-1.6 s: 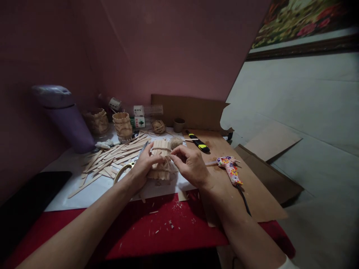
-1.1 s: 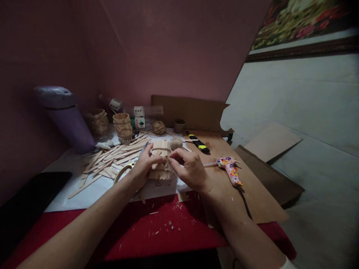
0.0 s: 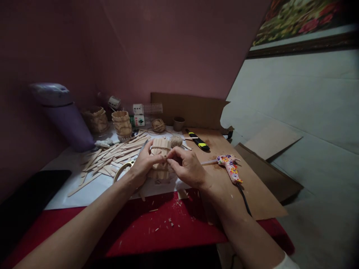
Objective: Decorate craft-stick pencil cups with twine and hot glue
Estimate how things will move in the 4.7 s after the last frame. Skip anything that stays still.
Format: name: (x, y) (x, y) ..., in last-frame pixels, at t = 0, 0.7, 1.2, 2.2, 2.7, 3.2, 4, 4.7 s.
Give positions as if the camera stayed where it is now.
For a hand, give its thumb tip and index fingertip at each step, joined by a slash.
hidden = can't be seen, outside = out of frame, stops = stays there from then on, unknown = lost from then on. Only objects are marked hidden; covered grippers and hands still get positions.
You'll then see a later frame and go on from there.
left hand: (167, 158)/(164, 143) (166, 160)/(165, 146) (168, 161)/(167, 146) stops
right hand: (169, 160)/(167, 162) (173, 156)/(169, 160) (175, 157)/(171, 161) (175, 154)/(172, 160) (175, 153)/(172, 159) (175, 156)/(170, 160) stops

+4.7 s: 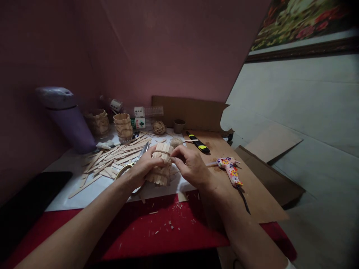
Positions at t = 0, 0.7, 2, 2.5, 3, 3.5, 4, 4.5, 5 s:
right hand: (174, 158)/(172, 160) (174, 162)/(171, 162) (175, 159)/(167, 160) (175, 157)/(168, 158) (176, 159)/(168, 158) (173, 159)/(166, 160) (174, 159)/(166, 160) (172, 160)/(164, 159) (172, 158)/(165, 158)

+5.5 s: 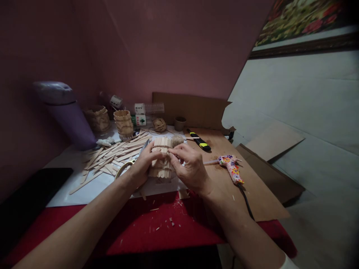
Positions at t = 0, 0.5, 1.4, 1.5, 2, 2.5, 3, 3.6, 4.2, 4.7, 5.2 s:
right hand: (171, 154)/(164, 154) (171, 154)/(165, 154) (174, 154)/(164, 150) (174, 155)/(164, 151) (168, 155)/(164, 153) (169, 155)/(164, 153) (170, 155)/(164, 153) (171, 156)/(163, 152) (171, 152)/(165, 151) (170, 154)/(166, 150) (177, 148)/(174, 148)

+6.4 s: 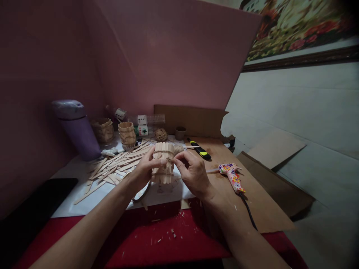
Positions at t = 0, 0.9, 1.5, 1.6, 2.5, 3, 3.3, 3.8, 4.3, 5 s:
left hand: (169, 161)/(168, 149) (167, 164)/(166, 149) (168, 165)/(162, 144) (168, 166)/(160, 144) (170, 168)/(159, 144) (169, 163)/(169, 149) (170, 162)/(166, 149) (169, 164)/(163, 149) (170, 163)/(165, 149) (169, 164)/(167, 149)
right hand: (174, 159)/(175, 164) (170, 160)/(172, 162) (170, 163)/(172, 164) (172, 158)/(173, 165) (168, 164)/(175, 171) (176, 165)/(172, 169) (176, 164)/(171, 168) (172, 165)/(169, 161) (173, 160)/(174, 165) (177, 163)/(173, 165)

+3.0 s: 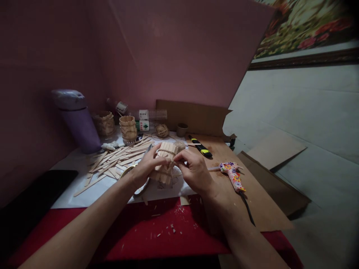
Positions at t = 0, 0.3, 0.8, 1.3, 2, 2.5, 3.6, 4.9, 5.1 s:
craft-stick cup wrapped with twine: (164, 163) (165, 165) (164, 164) (164, 163) (164, 162) (164, 162) (164, 155) (165, 164) (166, 165)
left hand: (171, 159)/(170, 145) (172, 158)/(167, 145) (171, 160)/(164, 144) (171, 159)/(167, 145) (171, 160)/(169, 145) (171, 160)/(168, 145) (168, 160)/(159, 133) (170, 153)/(169, 153) (172, 155)/(172, 152)
right hand: (178, 161)/(174, 165) (178, 161)/(173, 164) (173, 161)/(171, 157) (175, 156)/(176, 161) (179, 159)/(175, 161) (172, 157)/(174, 158) (174, 155)/(178, 166) (178, 158)/(174, 161) (177, 159)/(173, 161)

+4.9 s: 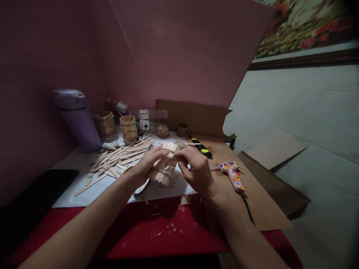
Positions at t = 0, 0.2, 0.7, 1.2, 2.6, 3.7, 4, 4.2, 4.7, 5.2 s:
left hand: (170, 152)/(169, 152) (173, 154)/(172, 151) (173, 159)/(172, 146) (171, 159)/(170, 144) (172, 159)/(170, 146) (173, 157)/(169, 145) (175, 157)/(170, 144) (175, 159)/(170, 144) stops

